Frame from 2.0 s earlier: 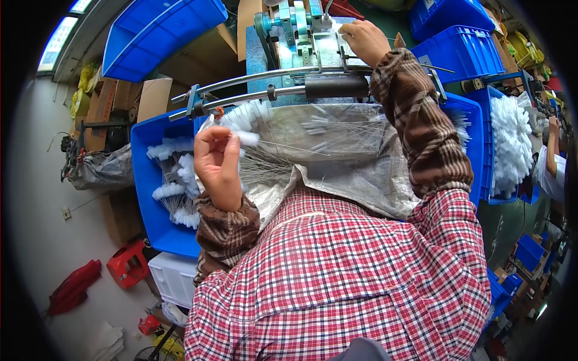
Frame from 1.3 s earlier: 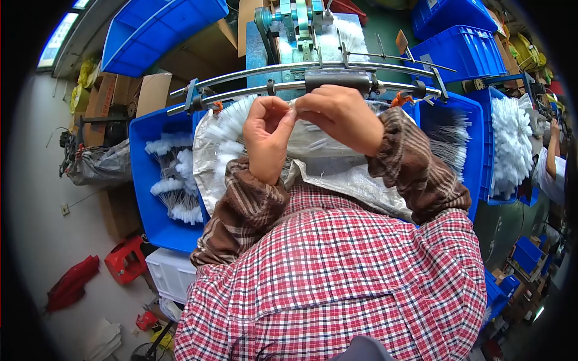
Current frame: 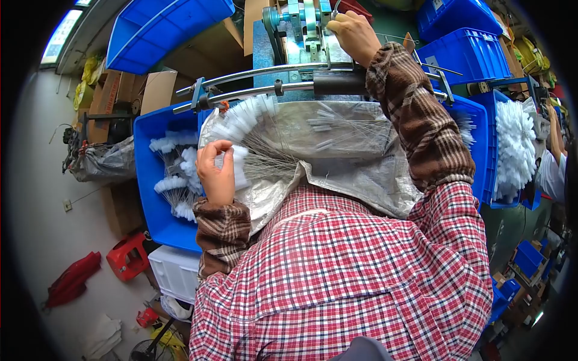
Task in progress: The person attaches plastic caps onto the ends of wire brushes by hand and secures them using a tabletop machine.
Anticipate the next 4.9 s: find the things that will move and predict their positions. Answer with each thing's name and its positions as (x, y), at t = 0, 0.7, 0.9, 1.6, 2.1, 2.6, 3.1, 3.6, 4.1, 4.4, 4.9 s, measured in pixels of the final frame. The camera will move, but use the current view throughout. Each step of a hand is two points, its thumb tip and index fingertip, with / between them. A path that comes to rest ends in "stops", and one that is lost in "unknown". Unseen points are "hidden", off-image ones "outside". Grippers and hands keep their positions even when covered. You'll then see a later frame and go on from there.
white-bristled wire brush: (358, 32) (368, 39) (363, 35) (371, 32) hidden hidden hidden hidden hidden hidden hidden
white-bristled wire brush: (248, 157) (242, 152) (264, 145) (288, 130) (326, 102) (354, 29) (354, 30) (353, 31) (364, 35) (361, 33) (367, 34)
white-bristled wire brush: hidden hidden hidden hidden hidden hidden hidden (241, 160) (230, 161) (234, 153) (282, 132)
left hand: (230, 150)/(228, 146) (210, 143)/(202, 139) (234, 130)/(223, 124) (245, 112)/(233, 102) (302, 93)/(290, 83) (234, 147)/(228, 134) (227, 162)/(224, 152) (213, 158)/(211, 151) (193, 159)/(180, 152) (191, 147)/(177, 138) (226, 122)/(212, 109)
right hand: (335, 29)/(331, 26) (338, 50)/(351, 32) (332, 50)/(342, 30) (352, 28)/(350, 26) (318, 103)/(315, 95) (336, 30)/(331, 31) (332, 30)/(327, 29) (329, 29)/(326, 27) (336, 40)/(343, 27) (332, 50)/(342, 31) (342, 40)/(345, 30)

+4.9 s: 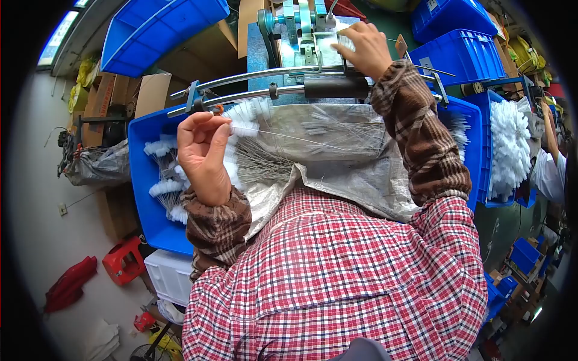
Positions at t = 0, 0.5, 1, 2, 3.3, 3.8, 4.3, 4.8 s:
white-bristled wire brush: (363, 37) (383, 63) (347, 136) hidden hidden hidden hidden hidden
white-bristled wire brush: (280, 136) (288, 143) (315, 161) (310, 157) (311, 156) (314, 152) (316, 147) (315, 147)
left hand: (224, 127)/(210, 113) (253, 134)/(239, 121) (285, 147)/(277, 135) (297, 144)/(297, 139) (298, 141)/(298, 141) (301, 138)/(301, 137) (302, 133)/(303, 131) (300, 134)/(302, 132)
right hand: (339, 43)/(341, 33) (362, 64)/(360, 64) (326, 138)/(326, 132) (310, 155)/(308, 147) (310, 153)/(308, 148) (315, 151)/(311, 145) (314, 143)/(310, 140) (312, 144)/(309, 141)

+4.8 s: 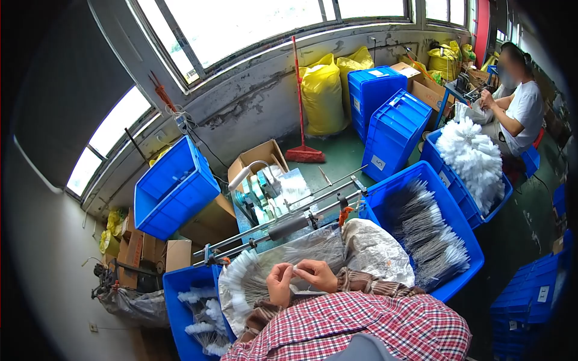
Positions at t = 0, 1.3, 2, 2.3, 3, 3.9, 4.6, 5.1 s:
white-bristled wire brush: (302, 273) (332, 246) (334, 243) (349, 210) (292, 184) (292, 185) (298, 185) (293, 188)
white-bristled wire brush: hidden hidden hidden hidden (257, 305) (221, 299) (253, 283) (261, 276)
left hand: (289, 268)/(291, 266) (315, 327)/(346, 317) (324, 331)/(356, 320) (265, 265)/(261, 252) (240, 311)/(236, 306) (200, 304)/(198, 301) (225, 279)/(223, 276) (235, 276)/(234, 274)
right hand: (297, 271)/(296, 270) (324, 241)/(321, 239) (327, 242)/(323, 238) (341, 207)/(338, 204) (277, 191)/(277, 192) (277, 191)/(276, 192) (285, 206)/(288, 190) (283, 206)/(282, 192)

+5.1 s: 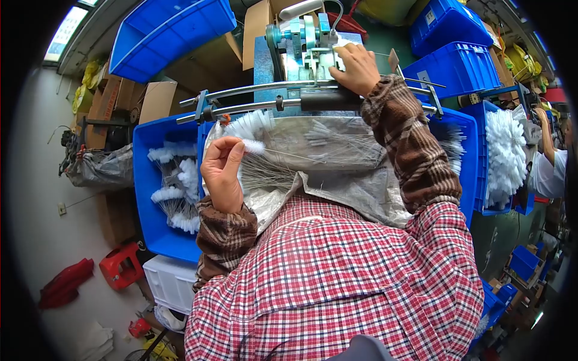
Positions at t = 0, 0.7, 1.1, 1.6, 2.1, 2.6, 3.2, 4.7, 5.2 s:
white-bristled wire brush: (354, 53) (368, 121) hidden hidden hidden hidden hidden hidden hidden
white-bristled wire brush: (278, 153) (307, 140) (333, 107) (356, 48) (354, 50) (365, 55) (357, 53) hidden hidden
white-bristled wire brush: hidden hidden hidden hidden (251, 176) (251, 175) (243, 174) (312, 146) (330, 154)
left hand: (240, 144)/(239, 140) (273, 136)/(274, 132) (288, 127)/(282, 110) (232, 175)/(223, 164) (225, 175)/(223, 170) (222, 173)/(218, 166) (208, 171)/(207, 166) (292, 136)/(299, 124) (320, 146)/(323, 140)
right hand: (331, 67)/(336, 51) (357, 119)/(352, 115) (322, 109)/(318, 104) (337, 49)/(332, 50) (334, 49)/(329, 50) (337, 71)/(348, 52) (334, 69)/(340, 52) (317, 142)/(309, 139) (340, 149)/(327, 149)

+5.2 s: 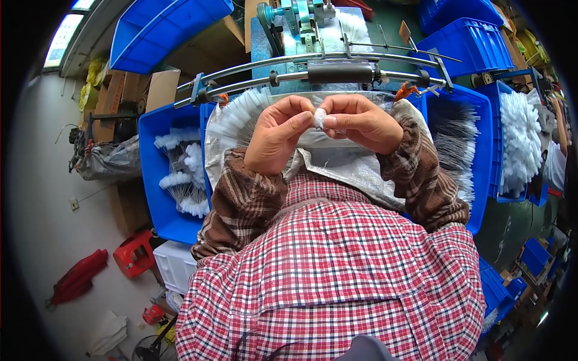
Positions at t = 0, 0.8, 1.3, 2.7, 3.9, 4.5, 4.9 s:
white-bristled wire brush: (322, 126) (325, 124) (322, 122) (322, 119) (332, 127) (337, 119) (334, 117)
left hand: (306, 116)/(311, 110) (313, 116)/(312, 107) (312, 109)/(309, 101) (305, 101)/(312, 102) (324, 116)/(327, 117) (331, 109)/(327, 103) (327, 108)/(323, 102)
right hand: (330, 118)/(317, 120) (334, 116)/(323, 117) (330, 114)/(318, 115) (329, 119)/(320, 111) (343, 127)/(343, 120) (345, 121)/(340, 112) (343, 118)/(339, 109)

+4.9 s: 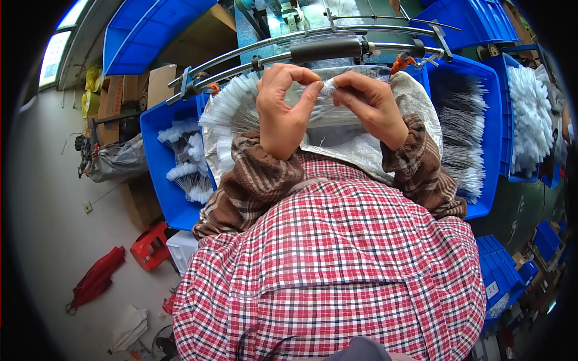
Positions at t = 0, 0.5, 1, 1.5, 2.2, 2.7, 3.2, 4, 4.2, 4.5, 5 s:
white-bristled wire brush: (327, 96) (359, 85) hidden hidden hidden hidden hidden hidden hidden hidden hidden
white-bristled wire brush: hidden hidden hidden (254, 151) (223, 148) (314, 8) outside outside outside outside outside
white-bristled wire brush: hidden hidden hidden hidden hidden hidden hidden hidden (255, 144) (256, 141) (243, 146)
left hand: (317, 87)/(312, 81) (301, 80)/(301, 60) (238, 127)/(231, 115) (229, 157)/(227, 151) (204, 140)/(202, 136) (253, 164)/(250, 142) (272, 148)/(273, 144) (239, 157)/(231, 145) (232, 157)/(229, 148) (225, 148)/(224, 141) (211, 154)/(210, 150)
right hand: (335, 96)/(331, 87) (361, 62)/(349, 59) outside outside (264, 99)/(248, 90) (305, 22)/(294, 8) outside outside (327, 0)/outside (330, 17)/outside (311, 19)/(317, 4)

